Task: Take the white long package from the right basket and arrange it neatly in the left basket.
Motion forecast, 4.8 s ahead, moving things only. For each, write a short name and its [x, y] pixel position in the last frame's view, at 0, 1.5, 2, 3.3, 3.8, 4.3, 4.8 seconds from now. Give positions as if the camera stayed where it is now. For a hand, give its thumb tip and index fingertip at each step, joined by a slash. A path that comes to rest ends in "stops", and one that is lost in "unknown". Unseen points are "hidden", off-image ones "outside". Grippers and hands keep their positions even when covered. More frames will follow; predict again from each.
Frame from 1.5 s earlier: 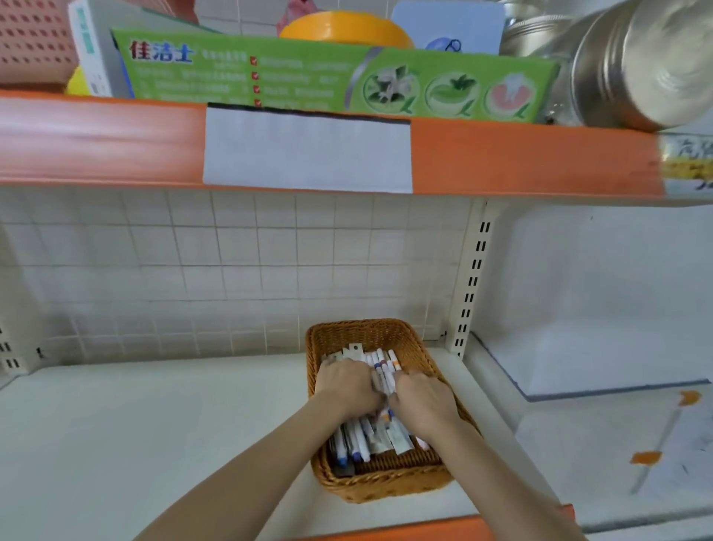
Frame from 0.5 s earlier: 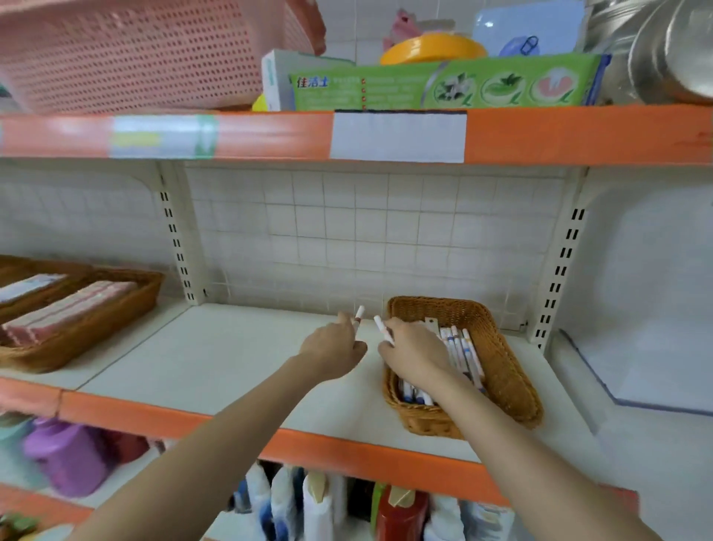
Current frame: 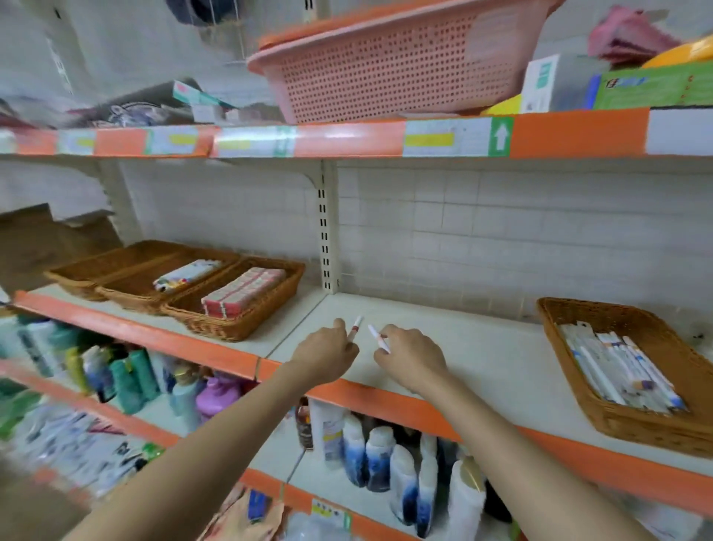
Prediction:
white marker with red band: [354, 329] [174, 266] hidden hidden hidden hidden hidden
white marker with pale band: [379, 339] [186, 267] [193, 262] hidden hidden hidden hidden
left hand: [351, 340]/[339, 340] [168, 272]/[162, 274] [167, 267]/[165, 272] [176, 281]/[190, 268] [199, 300]/[217, 280] [268, 345]/[286, 315] [389, 343]/[403, 318]
right hand: [383, 347]/[383, 338] [177, 269]/[188, 272] [194, 265]/[200, 265] [156, 285]/[188, 270] [182, 312]/[218, 293] [255, 364]/[295, 339] [391, 355]/[428, 336]

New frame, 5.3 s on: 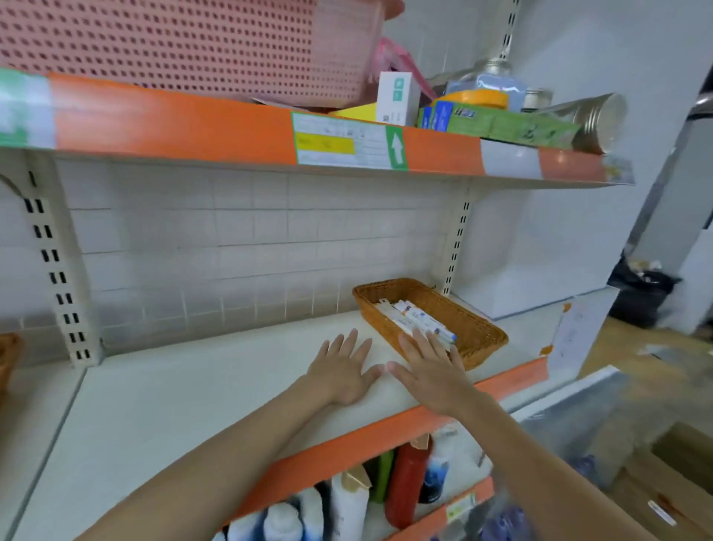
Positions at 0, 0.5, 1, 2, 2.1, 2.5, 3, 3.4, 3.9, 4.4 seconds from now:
white marker with brown band: hidden hidden hidden [411, 306] [412, 297] [403, 289] [310, 350] [141, 456] outside outside
white marker with blue band: hidden hidden hidden [422, 309] [423, 302] [413, 295] [341, 343] [186, 440] outside outside
left hand: [382, 365]/[369, 335] [442, 332]/[417, 309] [425, 315]/[404, 305] [420, 308]/[403, 312] [421, 302]/[408, 306] [406, 289]/[399, 299] [312, 354]/[297, 370] [136, 472]/[114, 482] outside outside
right hand: [388, 362]/[400, 331] [447, 337]/[445, 315] [430, 318]/[424, 301] [426, 314]/[423, 313] [427, 308]/[424, 308] [417, 302]/[409, 294] [355, 352]/[343, 344] [202, 456]/[195, 440] outside outside

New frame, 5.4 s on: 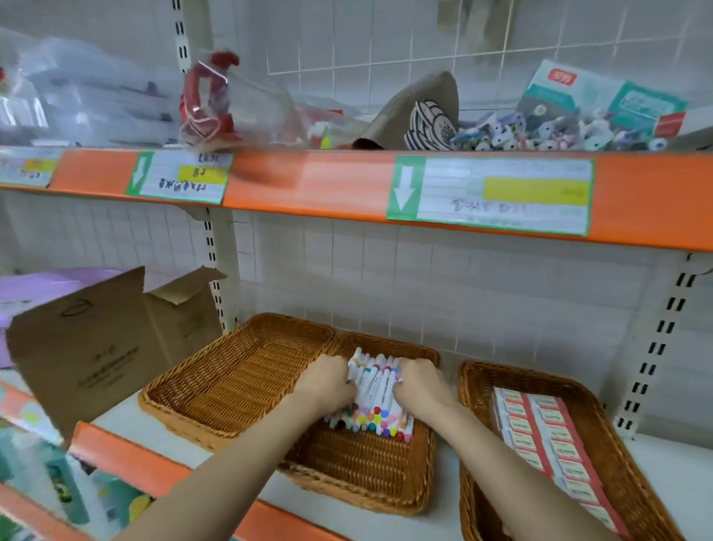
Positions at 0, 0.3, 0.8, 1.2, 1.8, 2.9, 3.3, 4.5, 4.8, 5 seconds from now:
left hand: [349, 381]/[345, 384] [350, 378]/[351, 369] [397, 420]/[387, 383] [517, 504]/[498, 435] outside outside outside outside outside outside
right hand: [404, 382]/[400, 377] [389, 384]/[399, 372] [385, 441]/[413, 395] [512, 530]/[532, 474] outside outside unknown

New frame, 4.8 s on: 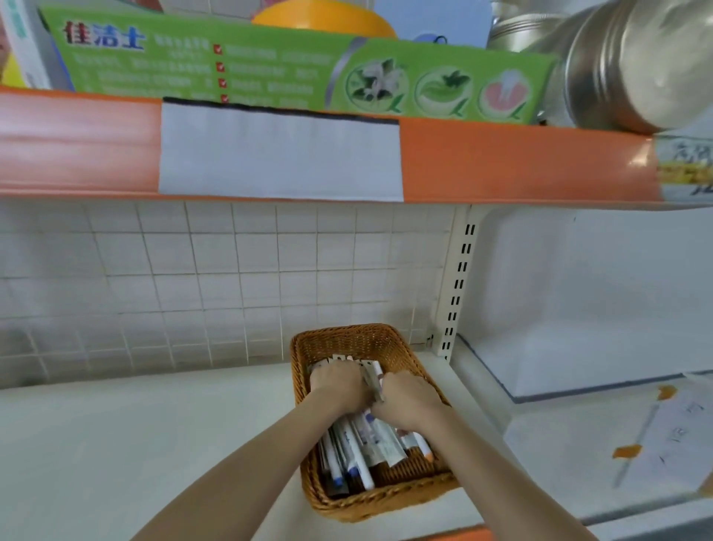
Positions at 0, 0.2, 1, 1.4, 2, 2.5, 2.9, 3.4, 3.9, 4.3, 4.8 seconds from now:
white marker with navy band: [369, 379] [367, 351] [67, 475] outside outside outside outside hidden hidden hidden hidden
white marker with purple band: [380, 376] [392, 371] [110, 476] outside outside outside outside hidden hidden hidden hidden
left hand: [368, 384]/[351, 385] [370, 365]/[355, 377] [47, 487]/[36, 498] outside outside outside outside outside outside outside outside
right hand: [374, 405]/[385, 409] [382, 397]/[391, 394] [115, 498]/[124, 466] outside outside outside outside outside outside outside outside

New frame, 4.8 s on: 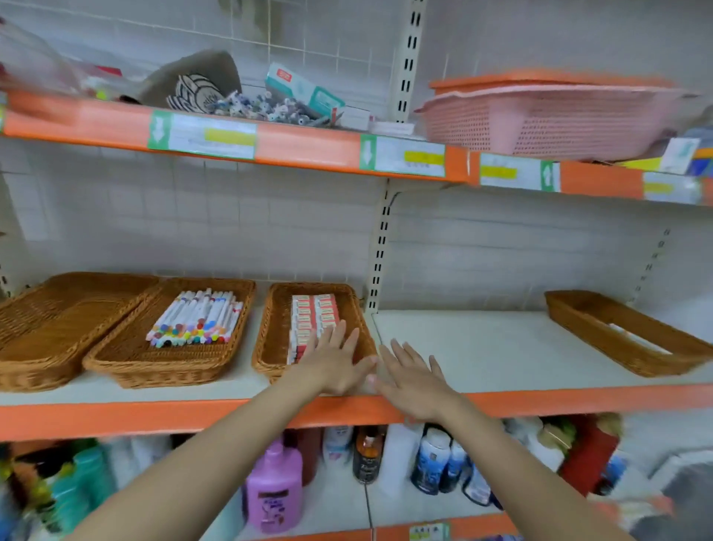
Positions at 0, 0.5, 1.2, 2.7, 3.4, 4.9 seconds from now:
white marker with teal band: hidden hidden hidden hidden [635, 296] [353, 312]
white marker with orange band: [642, 340] [642, 340] [642, 340] hidden [638, 324] [379, 312]
left hand: [373, 356]/[356, 325] [508, 400]/[477, 364] [610, 357]/[585, 335] [637, 338]/[602, 330] [638, 302]/[632, 306] [354, 319]/[343, 326]
right hand: [368, 374]/[380, 341] [520, 406]/[520, 370] [624, 359]/[627, 339] [644, 343]/[622, 327] [644, 322]/[627, 309] [384, 319]/[375, 317]

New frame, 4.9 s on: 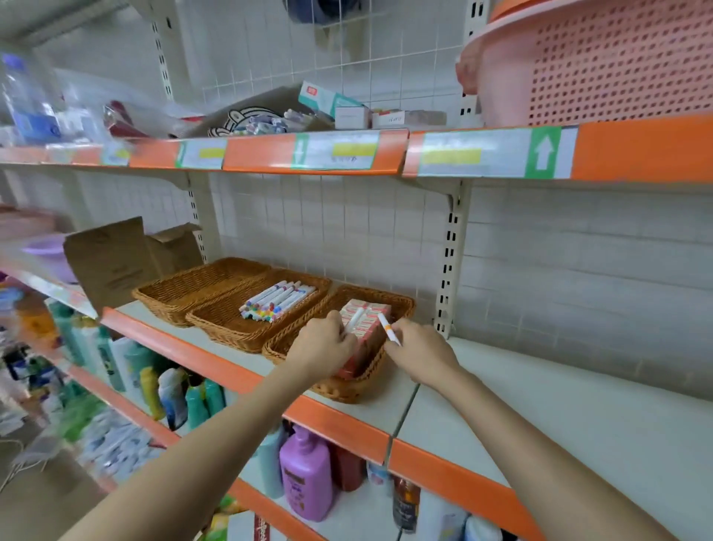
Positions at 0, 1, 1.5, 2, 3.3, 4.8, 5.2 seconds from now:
white marker with teal band: [353, 321] [252, 290] [288, 284] hidden hidden hidden hidden
white marker with orange band: [389, 329] [274, 291] [285, 279] hidden hidden hidden hidden
left hand: [349, 329]/[340, 333] [250, 296]/[253, 291] [286, 285]/[290, 281] [290, 290]/[295, 289] [415, 457]/[426, 397] outside outside
right hand: [388, 339]/[389, 334] [280, 302]/[287, 301] [299, 287]/[301, 294] [297, 302]/[310, 296] [398, 492]/[446, 437] outside outside

